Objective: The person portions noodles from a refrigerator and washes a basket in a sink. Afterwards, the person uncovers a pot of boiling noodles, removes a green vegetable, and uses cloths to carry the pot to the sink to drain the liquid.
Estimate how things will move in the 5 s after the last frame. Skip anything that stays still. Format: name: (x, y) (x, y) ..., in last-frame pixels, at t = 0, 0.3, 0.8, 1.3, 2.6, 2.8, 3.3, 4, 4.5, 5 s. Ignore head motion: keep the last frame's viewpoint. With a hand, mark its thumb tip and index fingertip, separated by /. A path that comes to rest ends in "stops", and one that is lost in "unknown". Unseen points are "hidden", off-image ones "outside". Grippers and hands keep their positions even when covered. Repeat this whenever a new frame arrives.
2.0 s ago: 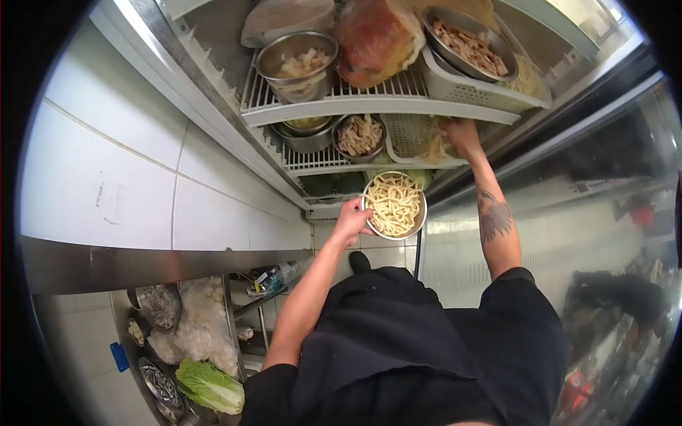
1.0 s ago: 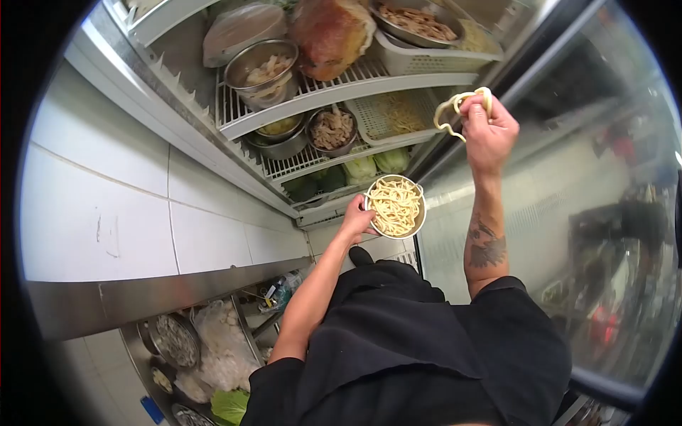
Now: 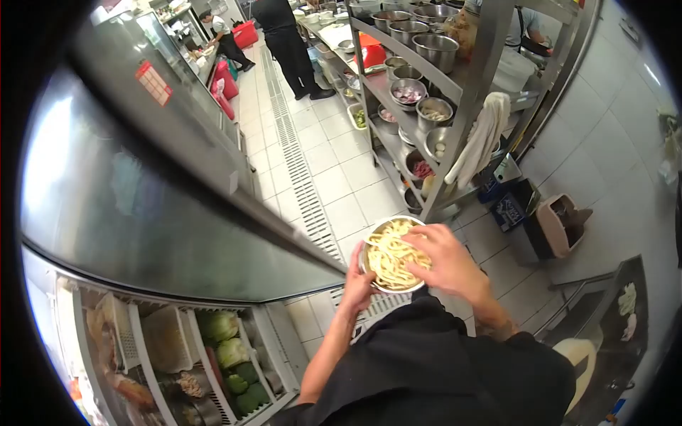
steel bowl of noodles: (396, 255) (412, 108) (340, 41) (321, 2) (332, 7) (335, 5) outside (283, 3) outside outside
steel bowl with pink residue: hidden hidden hidden hidden hidden hidden (332, 20) (332, 20) (332, 20) outside
left hand: (377, 275)/(361, 243) (399, 114)/(385, 101) (329, 42)/(328, 41) (314, 3)/(315, 2) (325, 6)/(327, 7) (329, 4)/(330, 5) outside (278, 4)/(277, 5) outside outside
right hand: (414, 268)/(407, 244) (450, 92)/(441, 103) (351, 30)/(354, 26) (331, 22)/(335, 21) (324, 31)/(327, 31) (327, 27)/(331, 27) (321, 3)/(322, 4) (288, 3)/(289, 3) outside outside

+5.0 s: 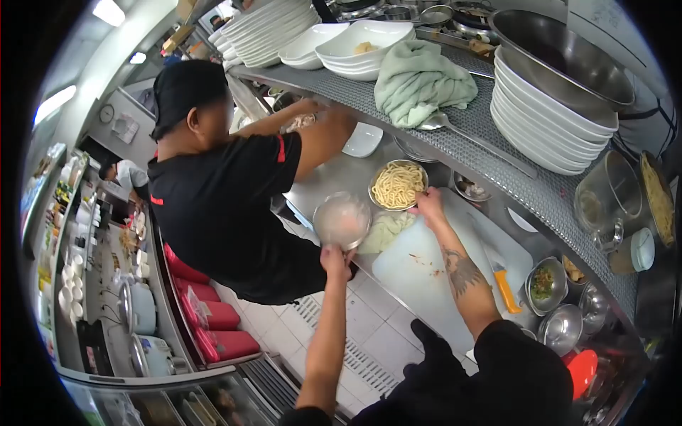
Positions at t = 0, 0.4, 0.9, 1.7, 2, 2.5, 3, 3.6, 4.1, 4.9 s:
steel bowl of noodles: (399, 185) (377, 169) (377, 169) hidden hidden hidden hidden hidden hidden hidden
steel bowl with pink residue: (342, 220) (374, 345) outside hidden hidden hidden hidden hidden hidden hidden
left hand: (339, 243)/(338, 242) (374, 386)/(372, 382) unknown
right hand: (415, 193)/(416, 192) (443, 255)/(443, 248) unknown

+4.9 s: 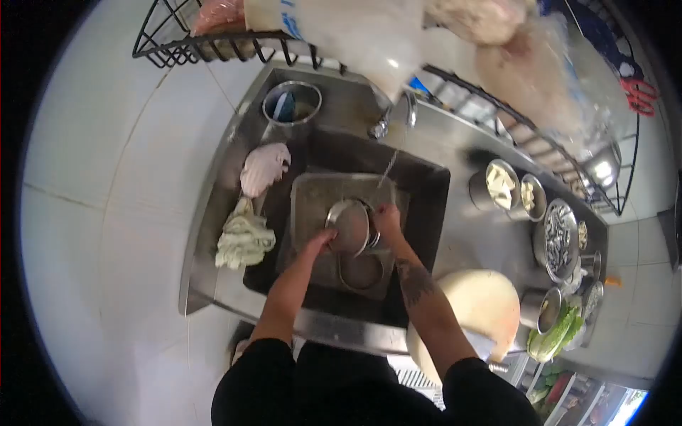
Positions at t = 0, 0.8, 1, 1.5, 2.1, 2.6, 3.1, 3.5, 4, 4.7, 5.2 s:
steel bowl with pink residue: (347, 227) (355, 202) (355, 202) (355, 202) (355, 202) (355, 202) hidden hidden hidden hidden hidden
shiny steel bowl: (368, 223) (380, 165) (388, 166) (384, 181) (438, 148) (398, 168) (438, 196) (613, 336) hidden hidden hidden
chrome faucet handle: (378, 129) (381, 119) (382, 125) (382, 125) (382, 125) (382, 125) (396, 120) (457, 138) hidden hidden hidden
left hand: (337, 232)/(338, 230) (372, 115)/(365, 108) (364, 127)/(364, 131) (362, 177)/(367, 179) (424, 143)/(426, 148) (384, 159)/(393, 164) (447, 127)/(442, 121) (565, 209)/(563, 198) unknown
right hand: (375, 217)/(380, 215) (387, 176)/(388, 170) (401, 178)/(404, 177) (381, 174)/(384, 173) (428, 159)/(427, 157) (403, 159)/(401, 161) (456, 209)/(453, 206) (610, 342)/(609, 345) unknown

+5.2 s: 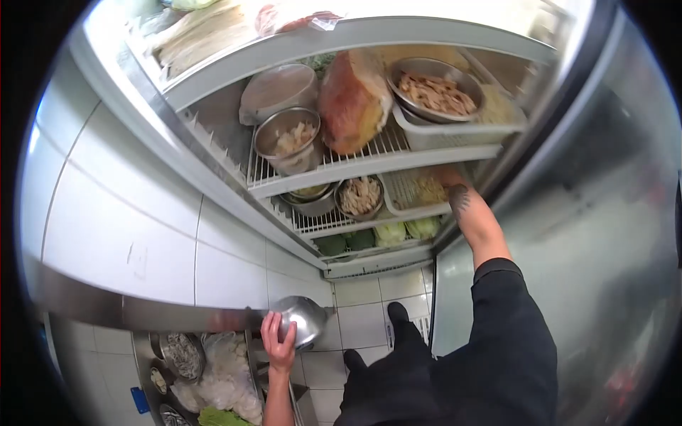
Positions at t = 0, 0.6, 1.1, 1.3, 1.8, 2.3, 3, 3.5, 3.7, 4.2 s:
shiny steel bowl: (297, 322) (408, 260) (421, 251) (425, 248) (424, 248) (421, 258) (350, 366) outside outside outside
white plastic basket: (423, 189) (423, 189) (423, 189) (423, 189) (423, 189) (423, 189) (450, 230) (417, 301) (390, 359) (362, 417)
handful of noodles: (429, 189) (431, 190) (443, 192) (434, 217) (424, 251) (421, 262) (350, 374) outside outside outside
left hand: (290, 331)/(294, 324) (400, 250)/(395, 233) (421, 265)/(410, 250) (431, 258)/(418, 240) (430, 266)/(413, 246) (417, 293)/(401, 272) outside unknown
right hand: (409, 154)/(408, 140) (432, 189)/(430, 168) (455, 200)/(446, 188) (457, 226)/(446, 211) (431, 208)/(436, 190) (436, 223)/(436, 220) (425, 345)/(429, 335) outside outside outside

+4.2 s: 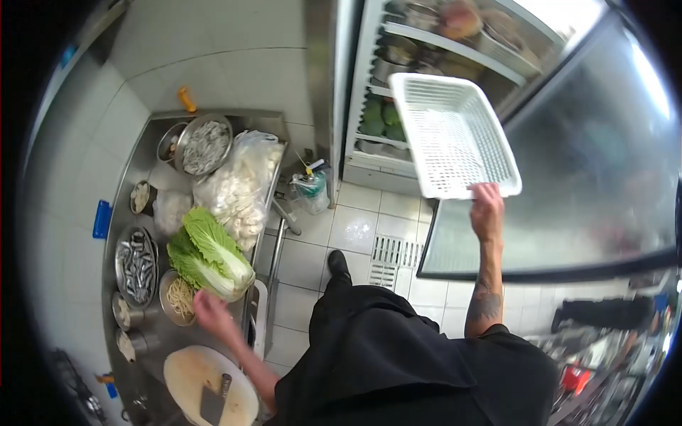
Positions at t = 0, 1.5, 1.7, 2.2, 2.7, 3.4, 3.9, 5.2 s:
white plastic basket: (454, 136) outside outside outside outside outside (168, 424) outside
left hand: (209, 293)/(206, 289) outside outside outside outside outside outside outside
right hand: (481, 196)/(473, 190) outside unknown

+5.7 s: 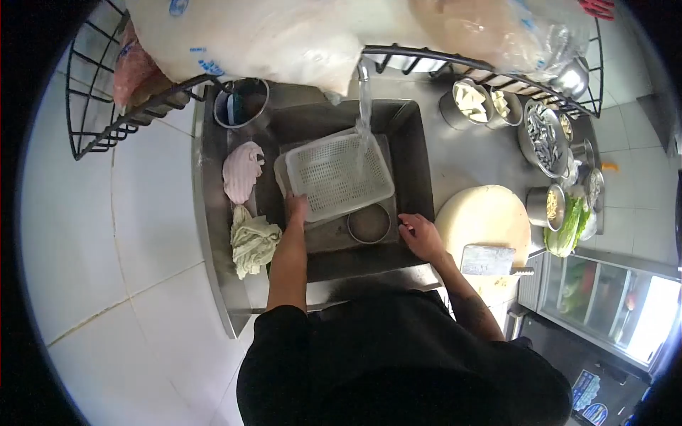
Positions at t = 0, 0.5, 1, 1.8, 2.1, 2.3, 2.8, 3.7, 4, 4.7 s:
white plastic basket: (338, 175) (349, 158) (349, 158) hidden hidden hidden hidden hidden hidden hidden
chrome faucet handle: (348, 87) (364, 79) (382, 71) hidden hidden hidden hidden hidden hidden hidden
left hand: (303, 195)/(295, 190) (323, 98)/(334, 97) (446, 85)/(438, 82) (603, 329)/(607, 327) (605, 342)/(608, 340) (596, 356)/(597, 354) (561, 421)/(561, 421) outside outside outside
right hand: (403, 226)/(402, 214) (366, 101)/(360, 99) (580, 314)/(582, 308) (548, 371)/(547, 369) (565, 383)/(565, 381) (557, 402)/(556, 401) outside outside outside outside

